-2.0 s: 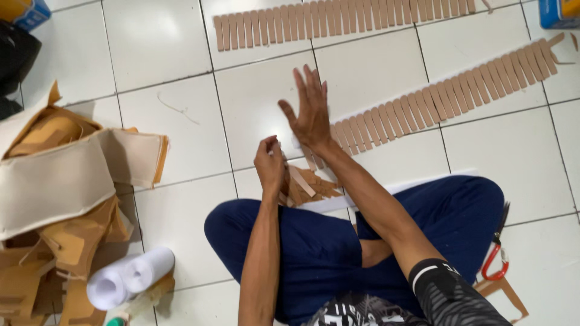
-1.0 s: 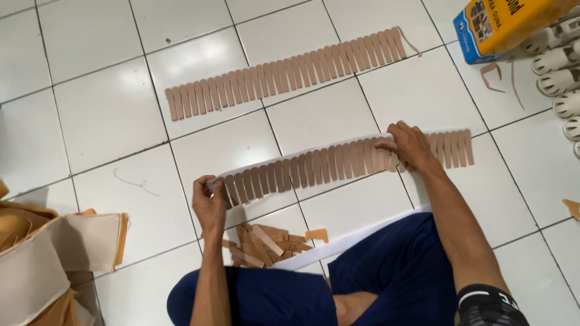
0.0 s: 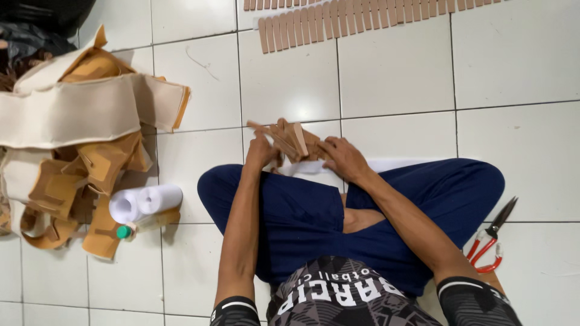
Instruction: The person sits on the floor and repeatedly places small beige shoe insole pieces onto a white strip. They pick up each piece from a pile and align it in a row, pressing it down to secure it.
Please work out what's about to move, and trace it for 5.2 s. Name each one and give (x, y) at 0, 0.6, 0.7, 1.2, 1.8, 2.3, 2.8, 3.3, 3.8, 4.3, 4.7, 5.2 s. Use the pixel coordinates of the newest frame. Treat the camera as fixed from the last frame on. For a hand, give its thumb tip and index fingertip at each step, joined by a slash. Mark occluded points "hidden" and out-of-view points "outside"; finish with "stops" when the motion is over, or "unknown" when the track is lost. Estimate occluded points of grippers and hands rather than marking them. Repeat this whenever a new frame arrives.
long white strip: (331, 168) (339, 160) (340, 148) (276, 104) (276, 109) (277, 110) (261, 120) (297, 115) (352, 103) (258, 122) stops
pile of tan insole pieces: (292, 142) (292, 142) (292, 142) (290, 141) (338, 161) (348, 166) stops
small beige insole piece: hidden hidden hidden hidden (357, 145) (405, 96) (382, 98) (378, 106) (369, 114) (391, 117) (374, 120) (364, 122)
left hand: (278, 146)/(260, 134) (302, 160)/(302, 153) (287, 143)/(290, 129) (244, 119)/(238, 102) (303, 123)/(305, 114) (281, 136)/(280, 126) (315, 141)/(307, 141) (327, 112)/(329, 101) (339, 107)/(342, 99) (346, 128)/(349, 112) (345, 130)/(354, 114) (345, 132)/(350, 116)
right hand: (324, 167)/(319, 139) (343, 163)/(347, 150) (356, 151)/(365, 141) (302, 127)/(313, 124) (358, 143)/(362, 141) (399, 94)/(397, 99) (373, 105)/(383, 92) (374, 109)/(382, 105) (371, 119)/(372, 119) (392, 123)/(392, 120) (375, 124)/(376, 123) (365, 125)/(366, 124)

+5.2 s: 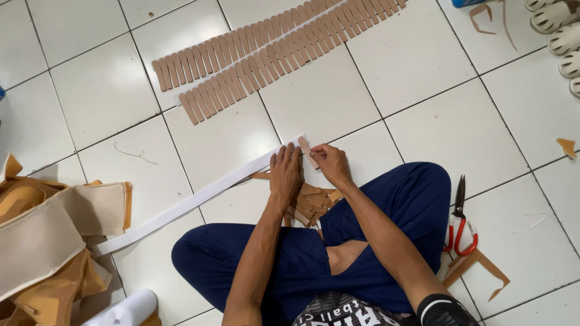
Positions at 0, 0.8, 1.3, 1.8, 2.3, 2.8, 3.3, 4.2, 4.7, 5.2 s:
small beige insole piece: hidden hidden (280, 177) (306, 164) (307, 164) (302, 161) stops
small beige insole piece: hidden hidden hidden hidden hidden hidden hidden (316, 164) (325, 142) (302, 157)
left hand: (297, 164)/(296, 148) (279, 151)/(287, 134) (285, 159)/(285, 155) (300, 163)/(301, 150) (298, 166)/(299, 149) (285, 174)/(285, 159) (290, 184)/(289, 177) (302, 165)/(305, 156) (296, 163)/(292, 154) (297, 165)/(296, 151)
right hand: (311, 153)/(312, 151) (312, 147)/(318, 148) (306, 166)/(306, 156) (317, 161)/(318, 157) (314, 162)/(316, 159) (305, 177)/(308, 174) (319, 179)/(321, 177) (327, 156)/(328, 151) (329, 143)/(330, 140) (310, 157)/(311, 153)

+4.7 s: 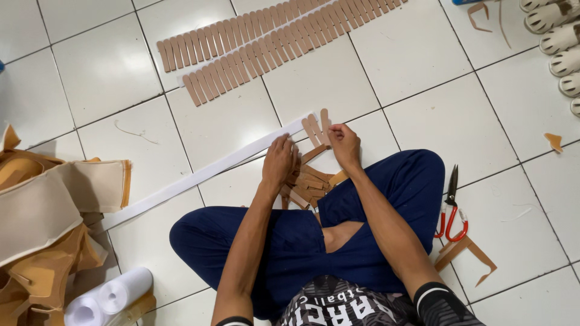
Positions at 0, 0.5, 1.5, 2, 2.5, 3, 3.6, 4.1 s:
small beige insole piece: (326, 125) (303, 139) (303, 132) stops
left hand: (296, 150)/(292, 142) (297, 153)/(296, 139) (295, 155)/(299, 135) (296, 156)/(294, 138) (291, 154)/(292, 141) (283, 147)/(289, 129) (280, 160)/(285, 141) (283, 156)/(285, 140)
right hand: (329, 132)/(329, 129) (310, 145)/(310, 142) (319, 163)/(317, 156) (310, 143)/(311, 141) (304, 145)/(306, 142) (302, 148)/(305, 145) (316, 143)/(316, 139) (302, 145)/(302, 142)

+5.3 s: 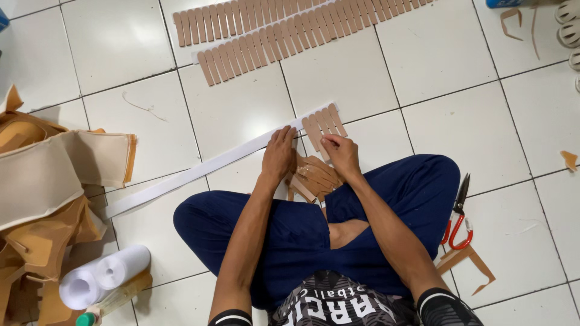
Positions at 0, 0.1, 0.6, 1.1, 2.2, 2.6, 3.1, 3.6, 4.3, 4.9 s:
small beige insole piece: (314, 137) (313, 133) (306, 132) (304, 129) (311, 127) stops
small beige insole piece: hidden hidden hidden hidden hidden hidden hidden (305, 155) (301, 137) (301, 136)
left hand: (289, 149)/(292, 130) (290, 148)/(294, 129) (289, 150)/(293, 134) (292, 146)/(296, 129) (296, 150)/(292, 136) (292, 149)/(293, 138) (289, 152)/(296, 135) (296, 147)/(291, 141) (290, 150)/(290, 141) (295, 153)/(295, 132)
right hand: (322, 140)/(323, 135) (320, 137)/(321, 133) (307, 138)/(308, 136) (306, 138)/(310, 137) (315, 141)/(315, 136) (306, 146)/(307, 143) (308, 147)/(313, 147) (299, 164)/(304, 154) (306, 147)/(306, 143) (307, 143)/(308, 141)

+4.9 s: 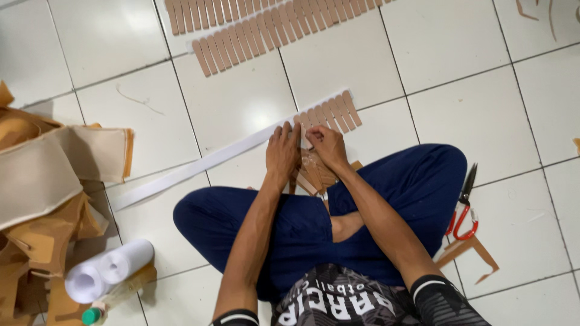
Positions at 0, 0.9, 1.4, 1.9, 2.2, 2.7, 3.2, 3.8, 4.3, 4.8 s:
long white strip: (230, 151) (230, 151) (232, 144) (234, 143) (234, 144) (234, 144) (242, 147) (245, 145) stops
small beige insole piece: hidden (333, 167) (296, 137) (290, 132) (291, 131) (314, 119) stops
small beige insole piece: hidden hidden hidden hidden hidden hidden (345, 140) (314, 131) (307, 133) (305, 133)
left hand: (297, 144)/(296, 122) (311, 163)/(310, 148) (293, 142)/(291, 123) (290, 140)/(290, 125) (290, 142)/(291, 123) (294, 141)/(296, 120) (299, 143)/(296, 121) (298, 145)/(296, 125) (298, 145)/(295, 126) (301, 144)/(301, 120)
right hand: (309, 133)/(310, 131) (335, 151)/(337, 149) (308, 131)/(309, 127) (303, 129)/(304, 126) (303, 129)/(304, 127) (321, 145)/(327, 136) (345, 131)/(343, 128) (318, 134)/(319, 126) (310, 133)/(312, 132) (308, 132)/(312, 133)

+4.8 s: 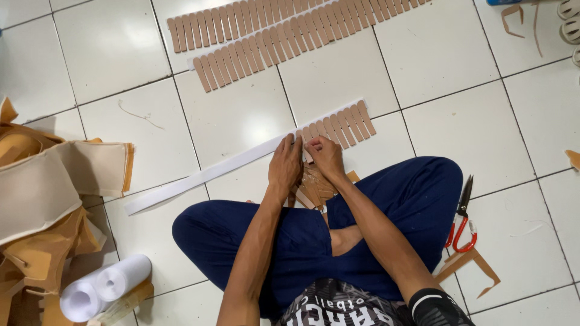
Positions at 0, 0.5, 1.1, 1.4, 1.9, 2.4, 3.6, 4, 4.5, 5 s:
long white strip: (244, 158) (244, 158) (248, 153) (248, 154) (249, 153) (249, 153) (254, 152) (255, 150) (255, 150) (256, 145)
small beige insole piece: (304, 147) (310, 137) stops
small beige insole piece: hidden (315, 171) (303, 145) stops
small beige insole piece: hidden hidden hidden hidden hidden (317, 167) (300, 144) stops
small beige insole piece: hidden hidden hidden hidden hidden hidden hidden hidden (304, 176) (326, 157)
left hand: (299, 158)/(299, 134) (296, 157)/(294, 144) (295, 160)/(293, 137) (295, 161)/(292, 139) (294, 158)/(296, 135) (314, 168)/(312, 156) (292, 155)/(289, 138) (292, 156)/(291, 136) (288, 157)/(288, 147) (293, 159)/(288, 137)
right hand: (307, 146)/(310, 146) (319, 170)/(321, 162) (307, 144)/(308, 140) (306, 144)/(307, 140) (309, 148)/(311, 146) (321, 173)/(327, 169) (304, 144)/(305, 142) (304, 144)/(305, 142) (307, 178)/(314, 172) (328, 156)/(329, 150)

